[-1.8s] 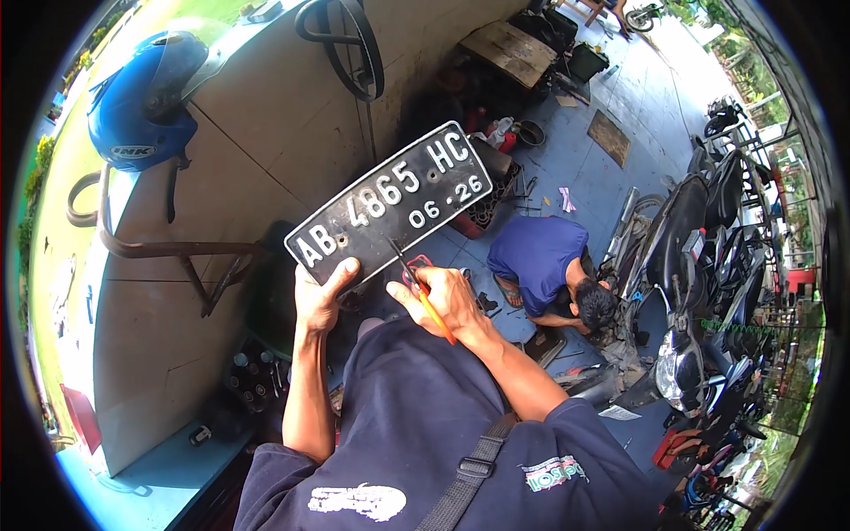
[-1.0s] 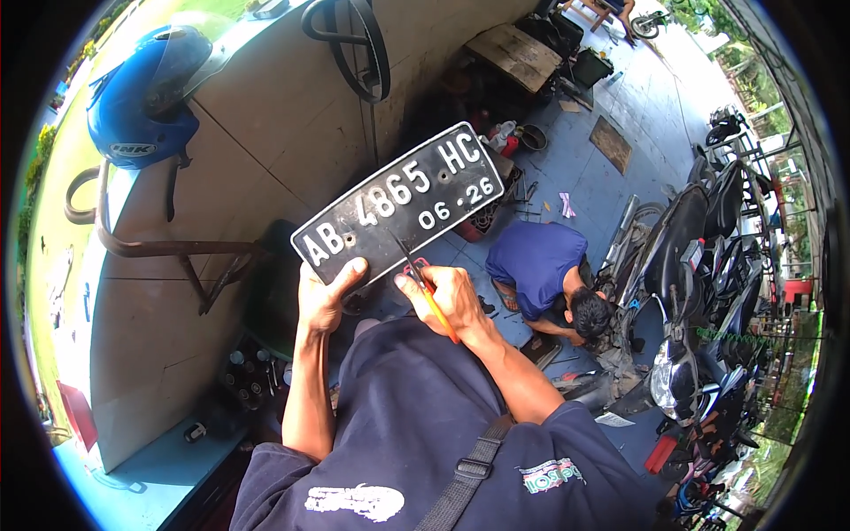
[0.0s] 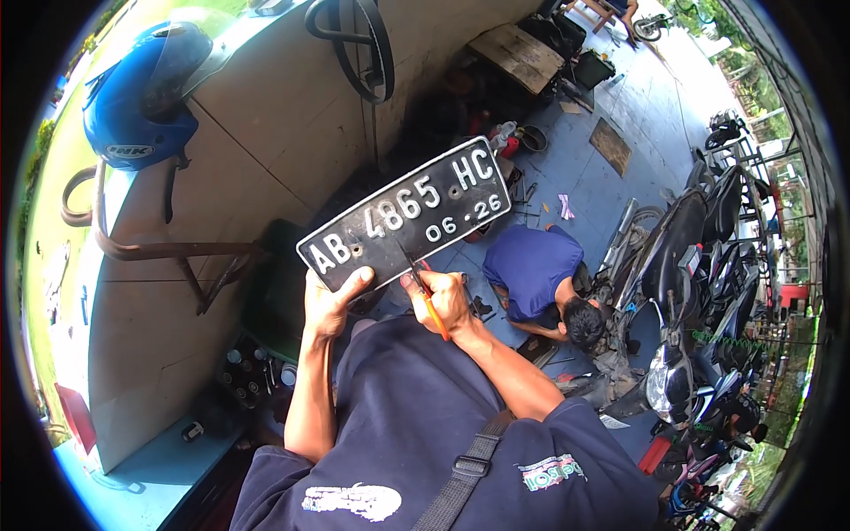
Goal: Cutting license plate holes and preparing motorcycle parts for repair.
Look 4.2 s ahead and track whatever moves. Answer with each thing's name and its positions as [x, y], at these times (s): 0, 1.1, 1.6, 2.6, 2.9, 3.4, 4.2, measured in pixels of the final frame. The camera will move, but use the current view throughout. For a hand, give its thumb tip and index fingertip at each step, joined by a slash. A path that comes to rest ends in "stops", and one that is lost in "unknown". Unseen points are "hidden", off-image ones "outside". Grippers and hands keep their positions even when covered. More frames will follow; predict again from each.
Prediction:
black license plate: [404, 219] [371, 169] [375, 180] [376, 189] [374, 190] [371, 188] [361, 174]
orange-handled scissors: [422, 289] [449, 256] [448, 225] [421, 257] [419, 259] [414, 256] [445, 264]
left hand: [369, 272]/[360, 247] [326, 241]/[318, 221] [340, 255]/[332, 233] [354, 256]/[347, 242] [357, 258]/[352, 246] [352, 255]/[350, 244] [328, 254]/[320, 239]
right hand: [403, 280]/[422, 297] [412, 281]/[429, 282] [396, 238]/[412, 232] [406, 233]/[418, 235] [404, 231]/[413, 236] [397, 228]/[409, 235] [419, 283]/[452, 281]

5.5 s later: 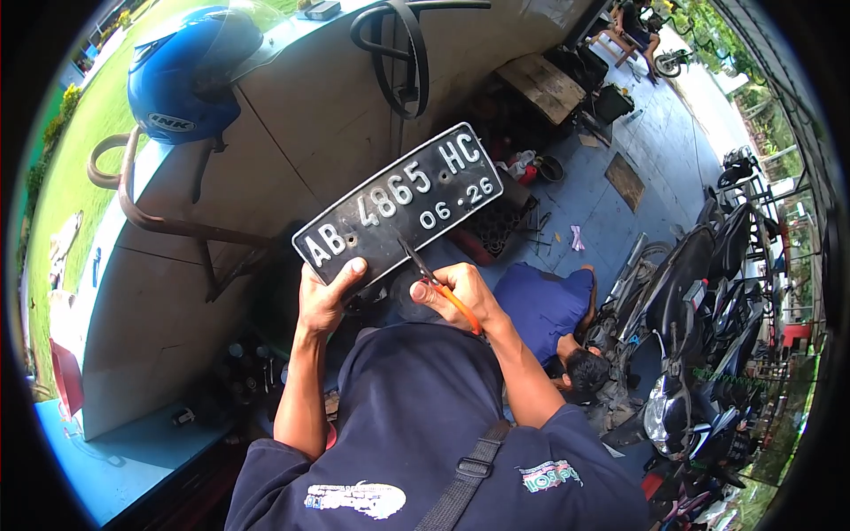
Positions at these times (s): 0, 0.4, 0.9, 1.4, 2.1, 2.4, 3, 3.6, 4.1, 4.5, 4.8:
black license plate: [397, 204] [395, 215] [396, 191] [412, 186] [422, 210] [423, 216] [426, 217] [429, 214] [428, 231] [432, 242] [436, 252]
orange-handled scissors: [433, 280] [422, 287] [410, 282] [453, 307] [466, 314] [481, 310] [480, 315] [479, 308] [503, 286] [479, 285] [482, 286]
left hand: [360, 264]/[357, 239] [347, 266]/[344, 235] [355, 242]/[359, 216] [369, 259]/[370, 239] [400, 282]/[382, 257] [399, 285]/[383, 265] [402, 285]/[384, 264] [399, 278]/[387, 257] [390, 266]/[388, 249] [395, 271]/[393, 255] [397, 275]/[395, 258]
right hand: [411, 290]/[450, 302] [436, 278]/[435, 317] [387, 288]/[412, 312] [426, 324]/[448, 332] [443, 328]/[472, 338] [461, 321]/[497, 319] [465, 324]/[499, 332] [461, 319]/[496, 333] [492, 298]/[524, 284] [485, 294]/[499, 281] [493, 291]/[502, 284]

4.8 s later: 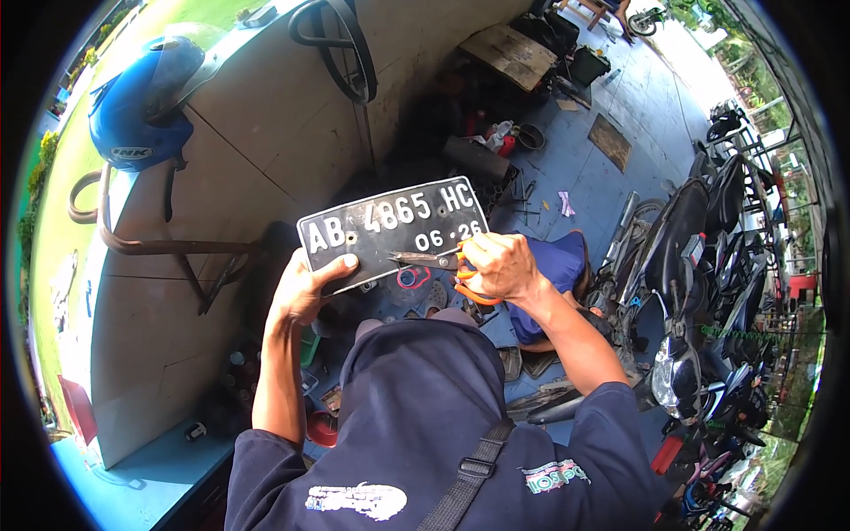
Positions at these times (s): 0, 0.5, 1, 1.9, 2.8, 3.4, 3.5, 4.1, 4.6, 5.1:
black license plate: [393, 232] [386, 231] [380, 240] [374, 182] [341, 199] [345, 196] [348, 193] [324, 180] [318, 178] [306, 199]
orange-handled scissors: [452, 262] [449, 271] [441, 262] [439, 214] [392, 209] [419, 262] [412, 255] [387, 238] [398, 239] [407, 228]
small dark cylindrical motorcycle part: hidden hidden hidden hidden [331, 232] [321, 220] [325, 219] [309, 205] [255, 235] hidden
left hand: [354, 261]/[355, 244] [348, 261]/[348, 243] [343, 260]/[346, 243] [357, 245]/[348, 229] [368, 228]/[365, 229] [354, 209]/[354, 217] [358, 210]/[358, 218] [346, 199]/[340, 213] [277, 210]/[278, 215] [307, 209]/[306, 204]
right hand: [464, 265]/[472, 257] [450, 281]/[469, 270] [447, 273]/[452, 247] [405, 230]/[413, 231] [389, 226]/[393, 199] [413, 271]/[428, 292] [403, 260]/[417, 285] [390, 241]/[389, 266] [395, 249]/[402, 274] [413, 238]/[424, 223]

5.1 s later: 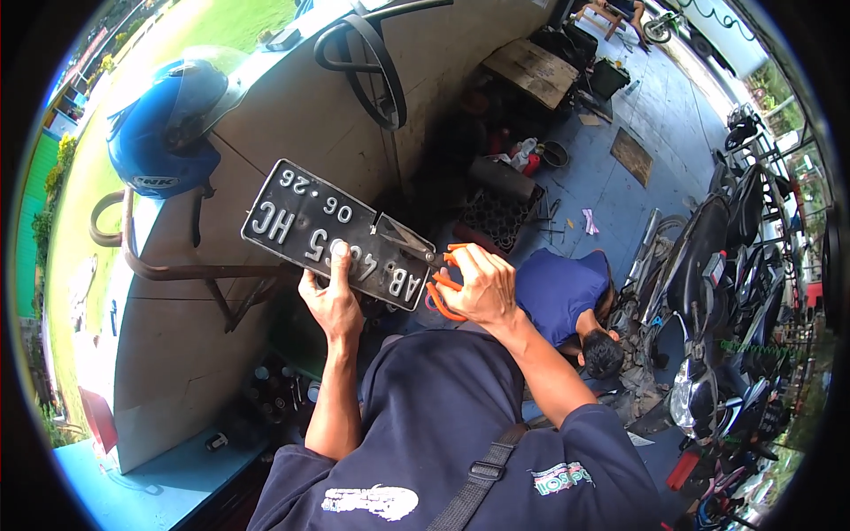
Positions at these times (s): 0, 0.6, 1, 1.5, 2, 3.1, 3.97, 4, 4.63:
black license plate: [339, 236] [363, 242] [363, 254] [375, 251] [377, 217] hidden hidden hidden hidden
orange-handled scissors: [438, 264] [438, 258] [438, 264] [438, 258] [425, 213] [511, 274] [536, 463] [536, 470] outside
small dark cylindrical motorcycle part: hidden hidden hidden [360, 307] hidden [356, 272] [496, 424] [503, 432] [547, 523]
tiny metal strip: hidden hidden hidden hidden hidden [383, 258] [508, 444] [512, 451] hidden
left hand: [340, 248]/[339, 241] [384, 264]/[381, 257] [380, 274]/[380, 270] [387, 284]/[376, 286] [390, 209]/[384, 204] [381, 262]/[381, 263] [506, 441]/[503, 437] [509, 449]/[506, 444] outside/[545, 528]
right hand: [444, 274]/[455, 260] [449, 262]/[454, 247] [455, 265]/[457, 258] [445, 266]/[457, 255] [439, 222]/[445, 213] [493, 286]/[510, 290] [505, 453]/[514, 460] [508, 460]/[515, 467] outside

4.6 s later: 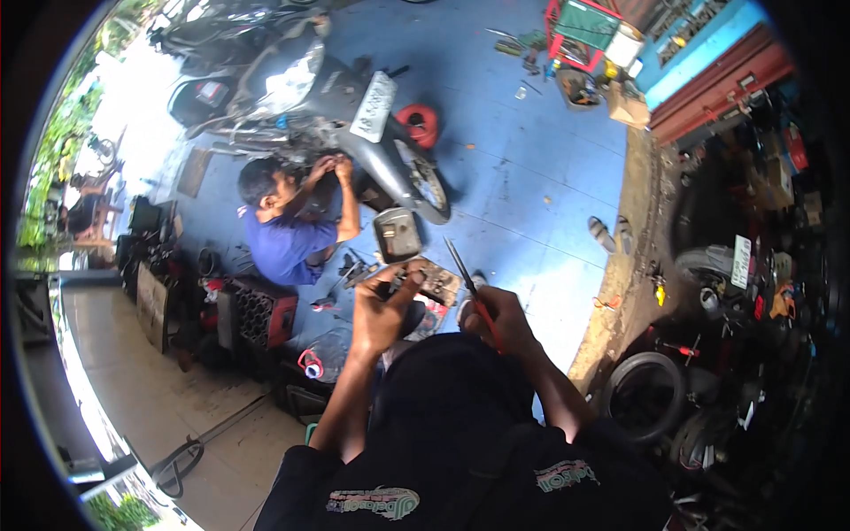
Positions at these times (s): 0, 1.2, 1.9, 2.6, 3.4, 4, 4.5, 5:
orange-handled scissors: [473, 292] [597, 297] [390, 373] [389, 330] [635, 345] [670, 125] [638, 38] [605, 6]
small dark cylindrical motorcycle part: [394, 283] [642, 269] [401, 412] [443, 446] [657, 259] [622, 105] [607, 37] [576, 4]
tiny metal strip: hidden [628, 289] hidden hidden [658, 284] [654, 144] [624, 39] [590, 4]
left hand: [420, 277]/[421, 268] [626, 287]/[621, 284] [393, 400]/[397, 394] [423, 435]/[424, 431] [657, 283]/[658, 280] [645, 115]/[638, 118] [621, 38]/[619, 43] [587, 4]/[586, 8]
right hand: [458, 317]/[473, 313] [592, 289]/[573, 303] [399, 369]/[393, 355] [391, 330]/[377, 319] [631, 319]/[632, 330] [652, 115]/[660, 119] [627, 35]/[633, 36] [596, 4]/[599, 4]

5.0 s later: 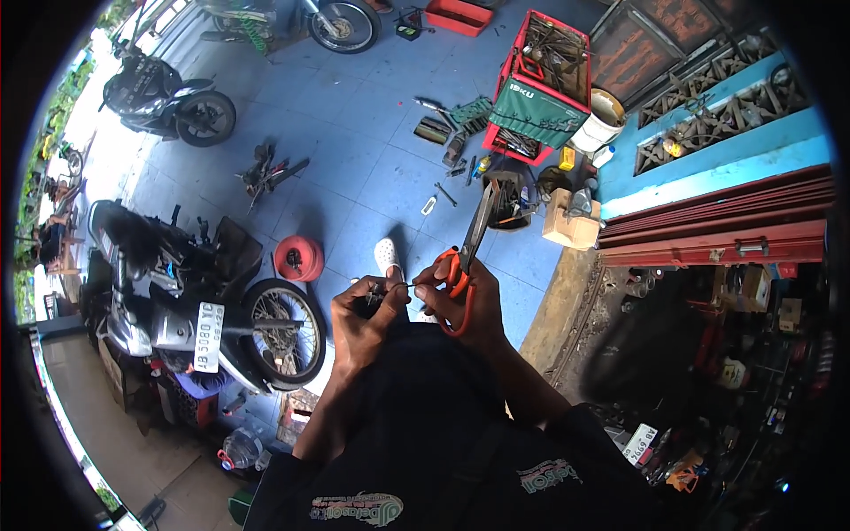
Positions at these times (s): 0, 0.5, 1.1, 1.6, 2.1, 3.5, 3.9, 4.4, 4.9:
orange-handled scissors: [464, 265] [369, 122] [463, 142] [550, 98] [541, 74] stops
small dark cylindrical motorcycle part: [371, 299] [310, 162] [263, 121] [317, 55] [344, 22] outside outside outside [477, 14]
tiny metal strip: [410, 285] hidden hidden hidden hidden hidden outside hidden hidden
left hand: [402, 288]/[401, 291] [336, 154]/[332, 157] [276, 114]/[276, 123] [331, 46]/[328, 54] [357, 18]/[354, 20] outside outside outside [479, 17]/[477, 18]
right hand: [423, 287]/[440, 274] [350, 149]/[364, 138] [455, 143]/[462, 154] [547, 105]/[556, 109] [491, 55]/[487, 52] outside outside outside [441, 36]/[441, 40]

